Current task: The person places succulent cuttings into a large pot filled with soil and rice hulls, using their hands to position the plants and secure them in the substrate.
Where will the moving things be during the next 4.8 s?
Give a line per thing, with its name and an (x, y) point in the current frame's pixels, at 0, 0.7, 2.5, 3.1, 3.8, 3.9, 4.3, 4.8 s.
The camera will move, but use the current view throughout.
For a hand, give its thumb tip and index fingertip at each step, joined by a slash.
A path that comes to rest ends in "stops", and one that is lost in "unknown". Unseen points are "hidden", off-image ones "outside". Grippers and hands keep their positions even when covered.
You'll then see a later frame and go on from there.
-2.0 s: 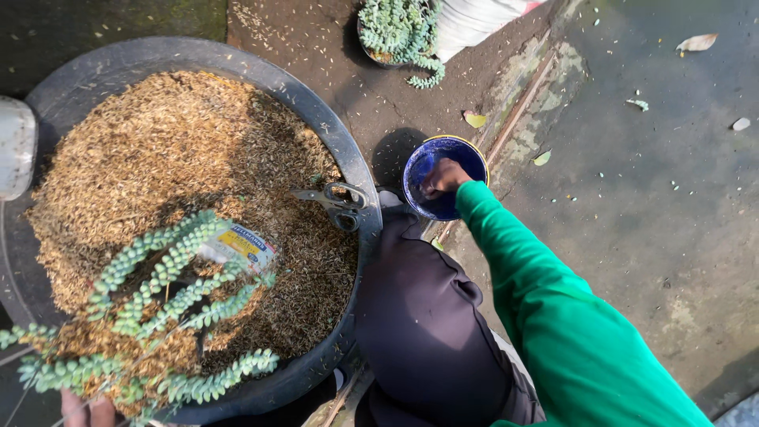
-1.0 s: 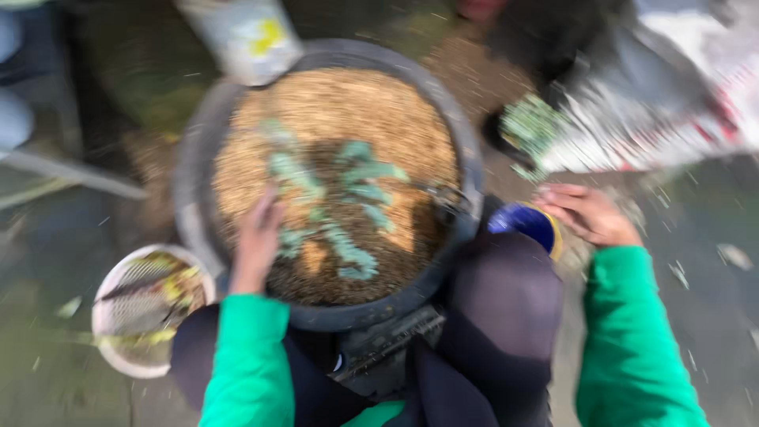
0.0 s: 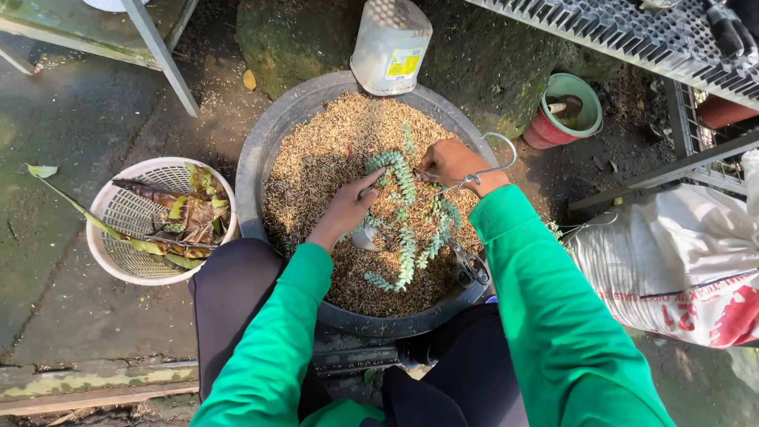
hanging pot with long trailing succulent stems and rice hulls: (408, 211) (406, 212) hidden (432, 236) (410, 221) stops
small pale stone: hidden hidden hidden (598, 238) (488, 206) (475, 202) (428, 189) (446, 190)
right hand: (424, 178)/(420, 174) (418, 178)/(424, 176) (465, 323)/(466, 323) (566, 238)/(560, 230) (423, 185)/(420, 183) (424, 187)/(423, 183) (429, 185)/(429, 183) (436, 181)/(439, 175)

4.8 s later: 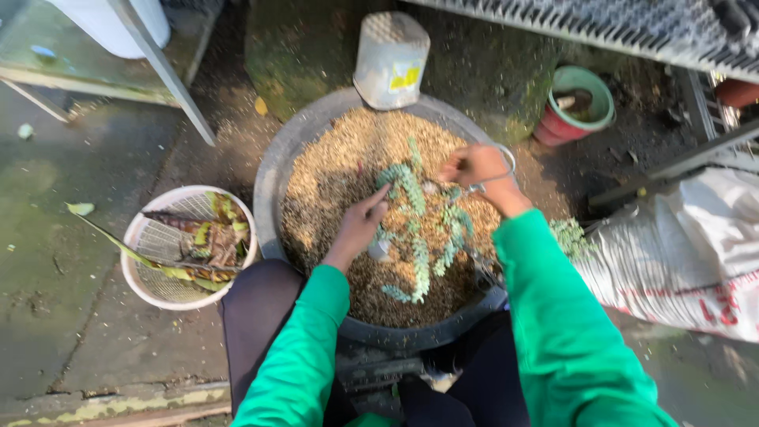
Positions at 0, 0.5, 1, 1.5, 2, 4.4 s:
hanging pot with long trailing succulent stems and rice hulls: (420, 221) (422, 224) (445, 236) (435, 235) (428, 243) (691, 409)
left hand: (384, 203)/(390, 185) (377, 189)/(381, 171) (471, 191)/(469, 165) (463, 173)/(471, 172) (449, 149)/(455, 147) unknown
right hand: (440, 180)/(443, 174) (486, 250)/(493, 245) (406, 301)/(411, 306) (419, 299)/(425, 297) (444, 292)/(454, 277) (751, 418)/(734, 413)

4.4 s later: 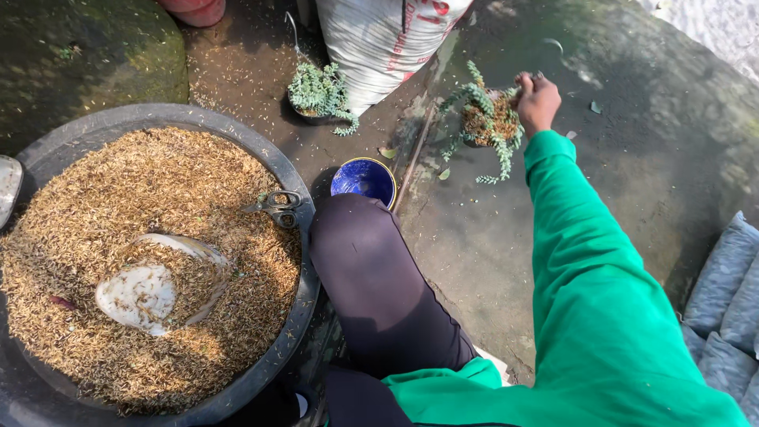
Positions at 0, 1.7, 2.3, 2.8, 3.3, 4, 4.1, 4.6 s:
hanging pot with long trailing succulent stems and rice hulls: (489, 121) (453, 165) (453, 173) stops
black hanging pot with dense bushy succulent: (317, 93) (317, 93) (317, 93) (317, 93) (318, 100) (131, 31) (91, 121) outside
small succulent cutting: (502, 135) (502, 135) (503, 132) (527, 76) (500, 117) (406, 102) (347, 122) (201, 202)
right hand: (524, 72)/(515, 80) (492, 163)/(491, 146) (510, 148)/(504, 142) (541, 84)/(543, 80) (527, 130)/(528, 130) (428, 92)/(432, 89) (372, 109)/(375, 102) (227, 198)/(227, 189)

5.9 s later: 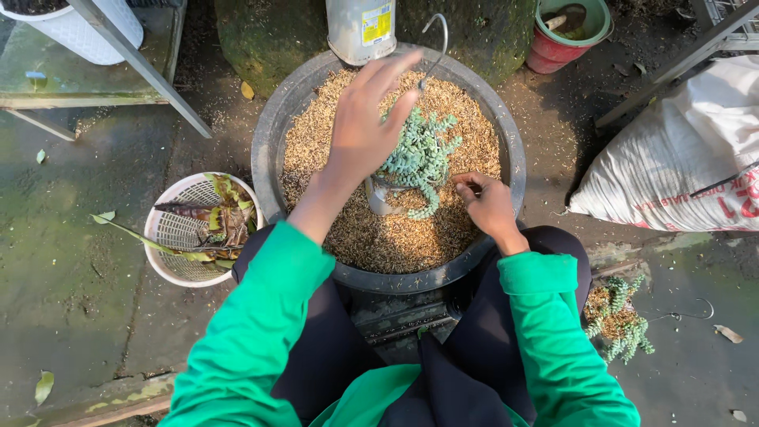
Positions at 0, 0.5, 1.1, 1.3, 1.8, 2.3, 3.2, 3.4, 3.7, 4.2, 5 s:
black hanging pot with dense bushy succulent: (415, 152) (404, 146) (391, 147) (391, 147) (393, 148) (416, 145) (427, 141) (425, 140) (419, 140) (417, 142) (412, 146)
left hand: (411, 91)/(420, 58) (372, 173)/(385, 146) (380, 155)/(387, 136) (378, 155)/(383, 136) (382, 161)/(393, 134) (384, 149)/(394, 138) (363, 167)/(381, 141) (368, 138)/(382, 116) (390, 129)/(396, 101) (392, 128)/(401, 101) (390, 120)/(401, 97)
right hand: (460, 187)/(454, 181) (422, 180)/(417, 161) (412, 159)/(409, 140) (413, 168)/(411, 145) (417, 160)/(413, 142) (464, 154)/(462, 138) (452, 113)/(443, 109) (448, 131)/(442, 112) (434, 120)/(431, 109) (433, 132)/(436, 124) (440, 133)/(438, 117)

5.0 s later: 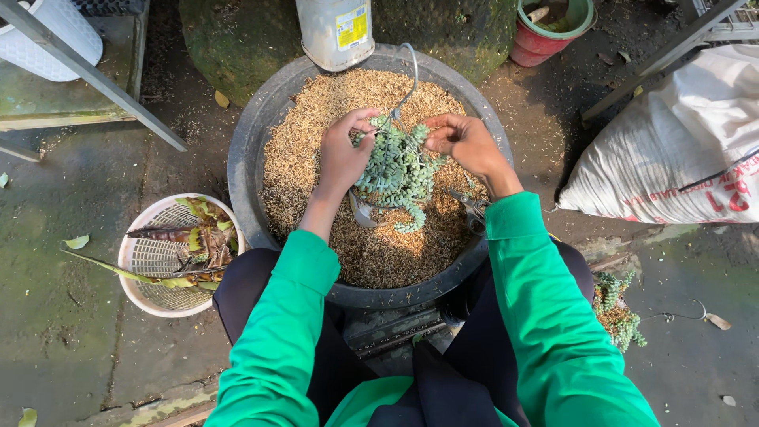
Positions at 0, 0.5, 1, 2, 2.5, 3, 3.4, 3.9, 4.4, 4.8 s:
left hand: (371, 136)/(381, 112) (374, 143)/(382, 117) (369, 143)/(379, 116) (374, 140)/(385, 134) (393, 143)/(404, 119) (391, 150)/(401, 143) (393, 147)/(403, 145) (393, 148)/(405, 144) (388, 141)/(407, 118) (395, 150)/(408, 139)
right hand: (424, 146)/(422, 129) (423, 148)/(421, 130) (413, 149)/(414, 127) (415, 146)/(417, 119) (416, 144)/(413, 116) (424, 143)/(419, 138) (416, 145)/(414, 147) (415, 140)/(414, 145) (416, 139)/(415, 142) (415, 151)/(417, 139)

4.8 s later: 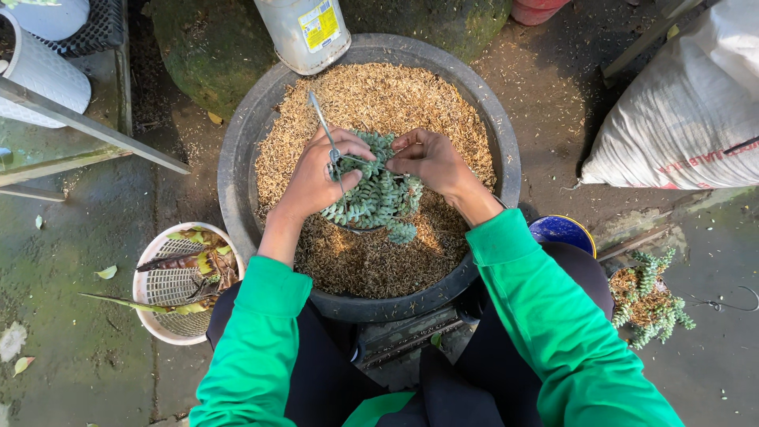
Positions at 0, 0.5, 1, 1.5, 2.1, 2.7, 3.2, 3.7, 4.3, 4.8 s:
left hand: (361, 174)/(374, 160) (367, 161)/(373, 141) (347, 164)/(372, 137) (363, 115)/(364, 112) (381, 158)/(394, 147) (378, 141)/(393, 129) (382, 146)/(388, 143) (380, 162)/(386, 158) (382, 163)/(383, 162) (381, 153)/(384, 155)
right hand: (388, 168)/(390, 153) (399, 163)/(393, 154) (399, 163)/(388, 155) (403, 159)/(397, 157) (395, 161)/(385, 154) (408, 155)/(404, 141) (407, 149)/(395, 133) (400, 166)/(381, 154) (403, 155)/(387, 147) (391, 165)/(381, 146)

